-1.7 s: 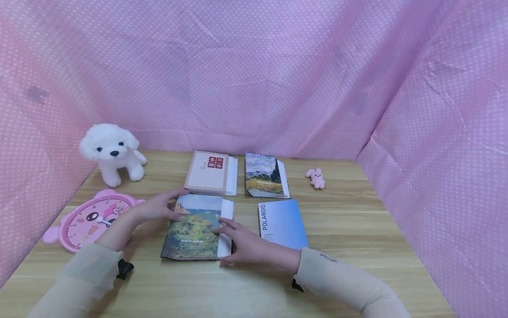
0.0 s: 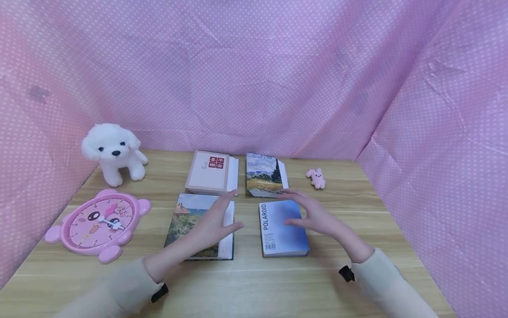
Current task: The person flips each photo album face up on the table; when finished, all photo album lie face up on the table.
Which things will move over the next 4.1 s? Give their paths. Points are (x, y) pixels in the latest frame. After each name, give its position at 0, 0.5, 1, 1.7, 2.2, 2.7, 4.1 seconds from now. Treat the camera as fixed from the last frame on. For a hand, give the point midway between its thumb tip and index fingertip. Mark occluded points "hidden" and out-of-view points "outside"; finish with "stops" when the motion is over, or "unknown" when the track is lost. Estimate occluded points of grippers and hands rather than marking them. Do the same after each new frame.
left hand: (238, 207) (259, 225) (268, 234) (268, 239) unknown
right hand: (280, 212) (300, 213) (303, 220) (298, 216) (297, 215) (297, 211) (285, 207)

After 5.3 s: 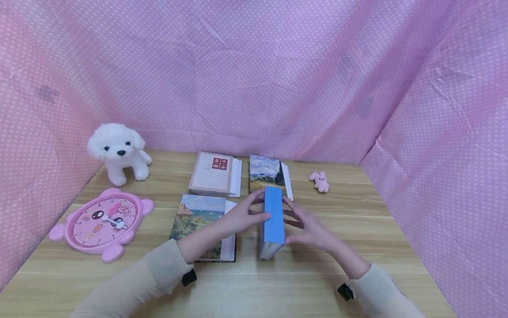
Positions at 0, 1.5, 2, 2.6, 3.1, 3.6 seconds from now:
left hand: (267, 201) (265, 207) (262, 210) (258, 216) stops
right hand: (281, 220) (272, 228) (271, 234) (269, 239) stops

